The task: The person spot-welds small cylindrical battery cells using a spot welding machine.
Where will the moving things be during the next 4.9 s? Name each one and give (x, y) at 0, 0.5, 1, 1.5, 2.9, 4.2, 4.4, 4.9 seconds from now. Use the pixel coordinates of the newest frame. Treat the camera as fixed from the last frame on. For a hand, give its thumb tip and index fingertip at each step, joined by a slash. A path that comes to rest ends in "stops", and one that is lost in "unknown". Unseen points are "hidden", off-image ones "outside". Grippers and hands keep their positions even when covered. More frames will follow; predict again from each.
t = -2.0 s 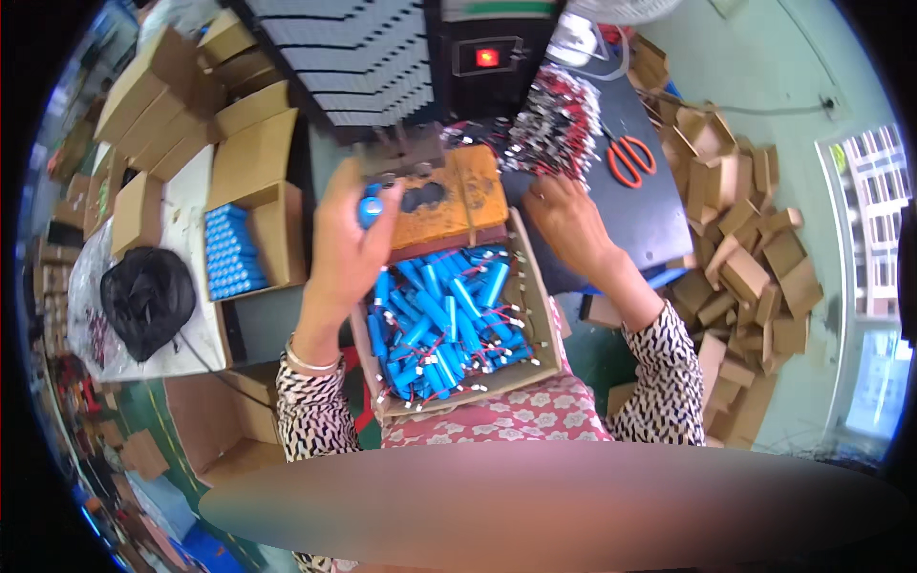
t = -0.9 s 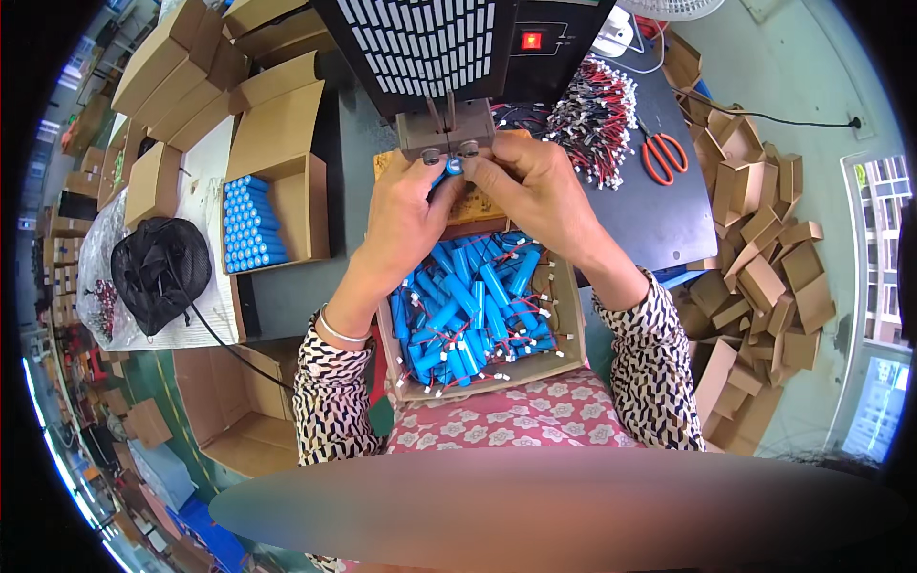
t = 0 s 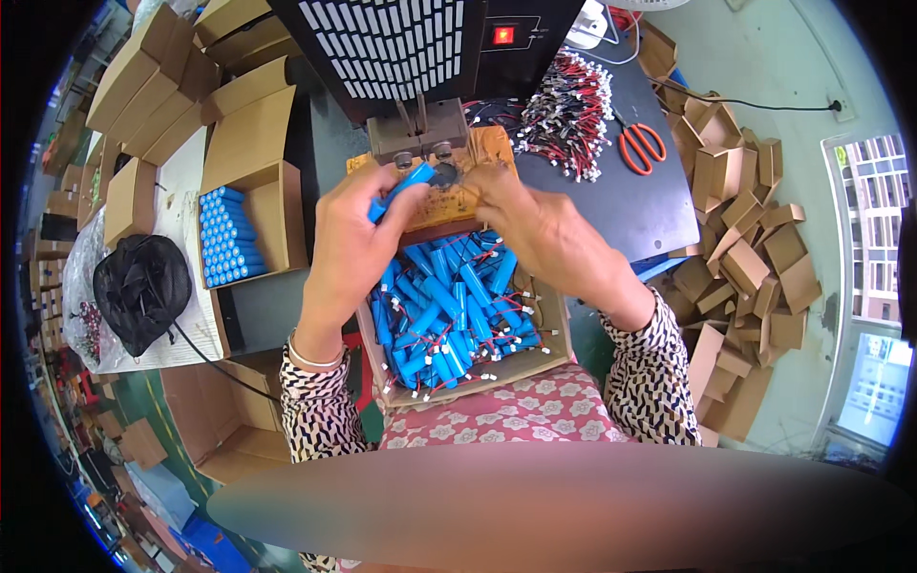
blue cylindrical battery cell: (415, 179) (428, 165) (427, 169) (453, 278) hidden hidden hidden hidden
blue cylindrical battery cell: (377, 209) (402, 195) (406, 197) hidden (429, 161) (406, 159) (416, 158) (433, 161)
left hand: (418, 188)/(400, 172) (431, 173)/(428, 156) (429, 178)/(431, 152) (438, 285)/(432, 258) (438, 174)/(438, 157) (425, 168)/(409, 140) (427, 168)/(417, 151) (434, 173)/(431, 160)
right hand: (487, 215)/(474, 183) (456, 168)/(456, 166) (444, 161)/(454, 162) (543, 181)/(528, 179) (513, 186)/(510, 181) (477, 224)/(456, 194) (463, 216)/(454, 201) (458, 162)/(463, 173)

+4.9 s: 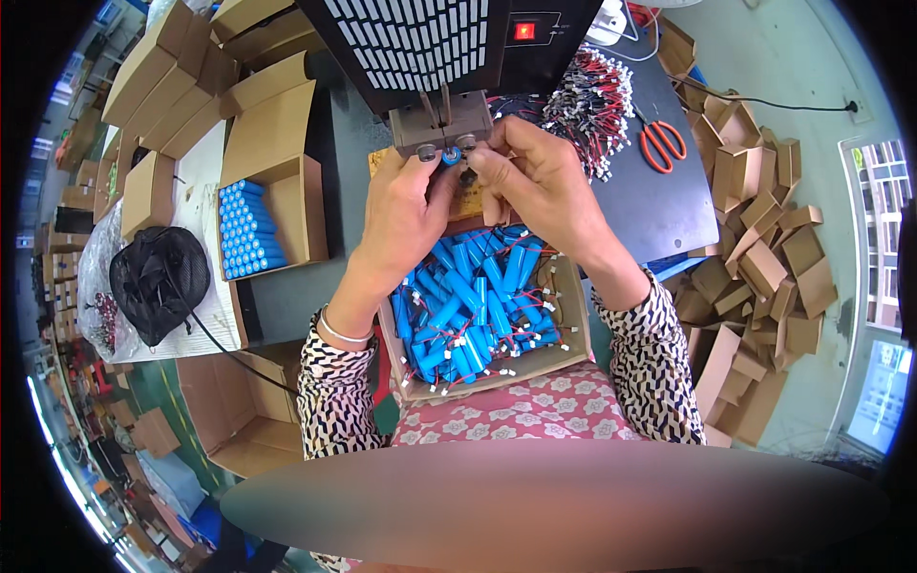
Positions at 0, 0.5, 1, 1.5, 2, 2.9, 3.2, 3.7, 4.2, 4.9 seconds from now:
blue cylindrical battery cell: (451, 156) (447, 163) (459, 180) hidden hidden hidden hidden hidden hidden hidden
bunch of blue battery cells: hidden hidden hidden hidden (276, 197) (435, 163) (462, 200) (443, 224) (320, 213) (447, 197)
red and black wire lead: hidden hidden hidden hidden hidden hidden (523, 205) (488, 257) (498, 244) (510, 228)
left hand: (452, 168)/(449, 155) (447, 173)/(455, 147) (453, 196)/(453, 167) (303, 224)/(295, 213) (279, 216)/(280, 195) (446, 172)/(442, 144) (453, 197)/(461, 163) (473, 214)/(447, 194) (340, 200)/(356, 172) (467, 200)/(459, 173)
right hand: (476, 157)/(481, 168) (466, 152)/(478, 156) (474, 165)/(476, 166) (602, 159)/(603, 146) (598, 161)/(599, 163) (590, 173)/(579, 168) (554, 178)/(551, 176) (497, 257)/(491, 252) (499, 255)/(501, 268) (552, 218)/(542, 215)

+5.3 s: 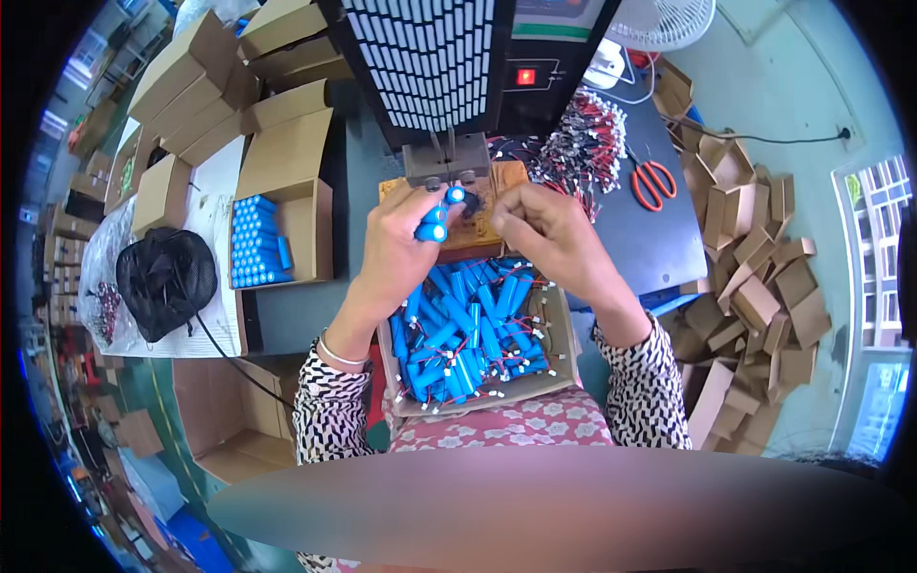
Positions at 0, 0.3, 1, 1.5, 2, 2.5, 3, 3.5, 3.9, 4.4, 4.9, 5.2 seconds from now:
bunch of blue battery cells: (434, 222) (438, 230) (434, 230) (436, 219) (392, 211) (439, 222) (437, 221) (406, 216) (422, 214) (456, 216) (436, 212) (434, 220)
red and black wire lead: (494, 193) (475, 193) (461, 196) (495, 196) (480, 194) hidden hidden hidden hidden hidden hidden hidden
red and black wire lead: hidden hidden hidden hidden hidden hidden hidden hidden hidden (633, 169) (477, 204) (459, 199)
left hand: (453, 212)/(455, 188) (450, 217)/(451, 191) (452, 212)/(451, 190) (455, 211)/(440, 198) (425, 193)/(405, 185) (445, 211)/(446, 190) (437, 214)/(452, 182) (434, 206)/(434, 194) (446, 204)/(433, 197) (457, 225)/(453, 193) (455, 208)/(450, 188) (445, 217)/(444, 190)
right hand: (500, 222)/(499, 228) (477, 197)/(482, 206) (466, 195)/(481, 202) (526, 213)/(519, 201) (496, 216)/(490, 203) (471, 193)/(476, 194) (462, 191)/(474, 198) (555, 300)/(543, 286) (591, 224)/(598, 221) (626, 216)/(620, 197) (495, 211)/(494, 204) (465, 201)/(470, 208)

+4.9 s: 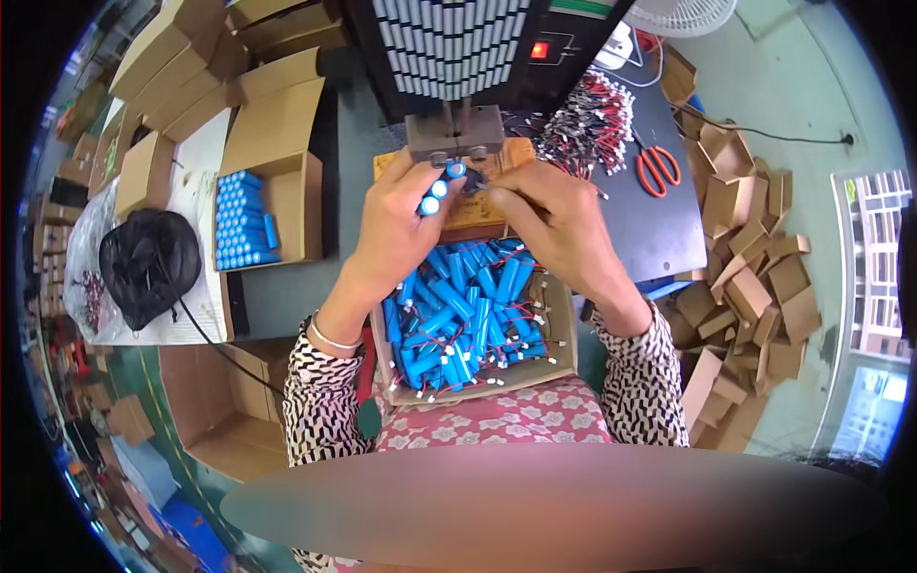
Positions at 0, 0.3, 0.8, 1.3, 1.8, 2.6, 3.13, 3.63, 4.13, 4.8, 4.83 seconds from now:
bunch of blue battery cells: (438, 191) (436, 199) (441, 189) (496, 174) (482, 143) (440, 154) (399, 188) (415, 180) (417, 183) (409, 183) (407, 186)
red and black wire lead: (484, 185) (465, 178) (497, 178) hidden hidden (482, 174) (457, 199) (454, 157) hidden hidden hidden
left hand: (459, 186)/(454, 165) (448, 196)/(449, 167) (438, 196)/(442, 174) (498, 193)/(483, 146) (493, 144)/(481, 134) (461, 162)/(450, 144) (431, 181)/(423, 162) (436, 172)/(439, 147) (430, 177)/(432, 146) (422, 176)/(430, 139) (423, 176)/(428, 141)
right hand: (504, 193)/(502, 185) (471, 181)/(476, 188) (482, 196)/(484, 178) (579, 179)/(576, 173) (530, 159)/(531, 163) (511, 178)/(504, 178) (474, 212)/(468, 214) (462, 163)/(463, 167) (451, 148)/(458, 163) (443, 146)/(444, 159) (443, 147)/(444, 159)

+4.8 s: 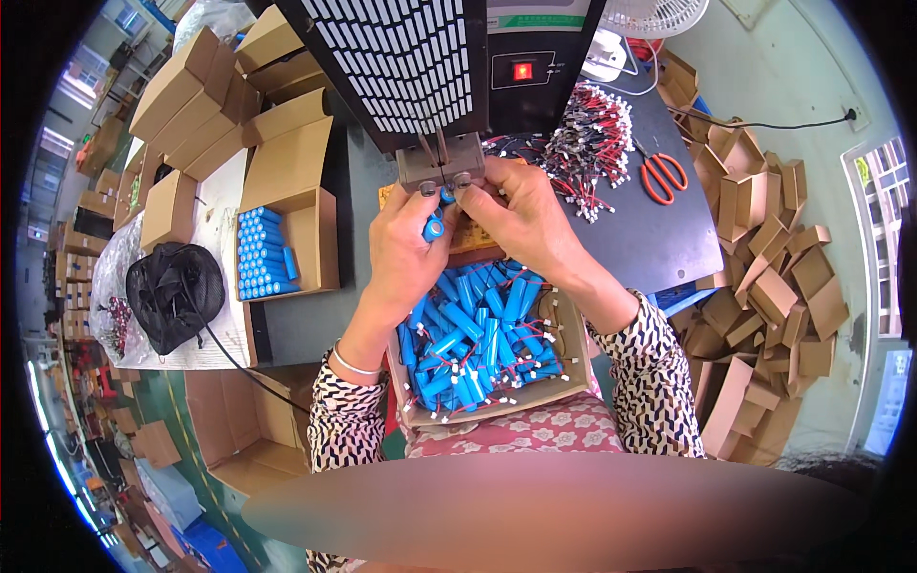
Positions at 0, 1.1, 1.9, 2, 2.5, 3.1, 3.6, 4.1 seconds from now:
red and black wire lead: hidden hidden (500, 211) (485, 204) (461, 195) (495, 212) (473, 205) hidden
left hand: (449, 212)/(450, 181) (456, 230)/(447, 215) (459, 207)/(461, 181) (461, 203)/(463, 180) (449, 210)/(457, 183) (449, 217)/(437, 206) (458, 201)/(450, 190) (453, 211)/(452, 188)
right hand: (463, 187)/(466, 197) (625, 202)/(611, 187) (519, 217)/(518, 208) (500, 212)/(500, 208) (467, 196)/(483, 205) (516, 226)/(519, 207) (485, 215)/(487, 209) (466, 202)/(477, 206)

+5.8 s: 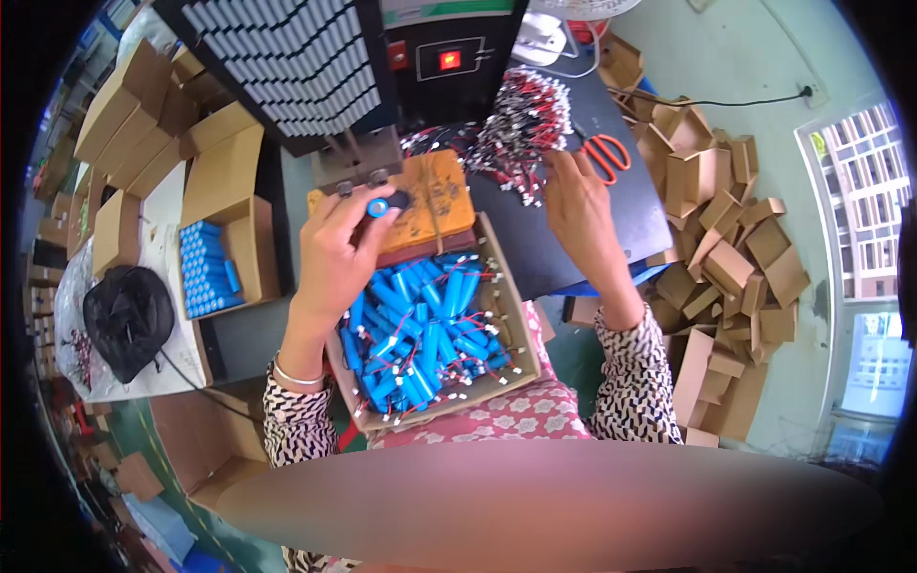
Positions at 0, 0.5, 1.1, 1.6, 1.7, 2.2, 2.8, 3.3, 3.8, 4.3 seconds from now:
bunch of blue battery cells: (378, 208) (388, 195) (384, 193) (369, 198) (374, 190) (401, 198) (393, 194) (383, 194) (392, 214) hidden
left hand: (391, 213)/(387, 191) (390, 211)/(390, 189) (391, 206)/(381, 200) (381, 194)/(361, 173) (386, 195)/(367, 176) (401, 210)/(398, 186) (392, 202)/(392, 190) (388, 208)/(392, 181) (378, 222)/(377, 197) (262, 265)/(261, 259)
right hand: (548, 182)/(547, 172) (400, 194)/(408, 200) (434, 185)/(426, 166) (447, 244)/(411, 222) (442, 248)/(407, 227) (427, 221)/(422, 212) (408, 193)/(413, 197) (400, 194)/(408, 190) (421, 231)/(419, 221) (551, 186)/(552, 179)

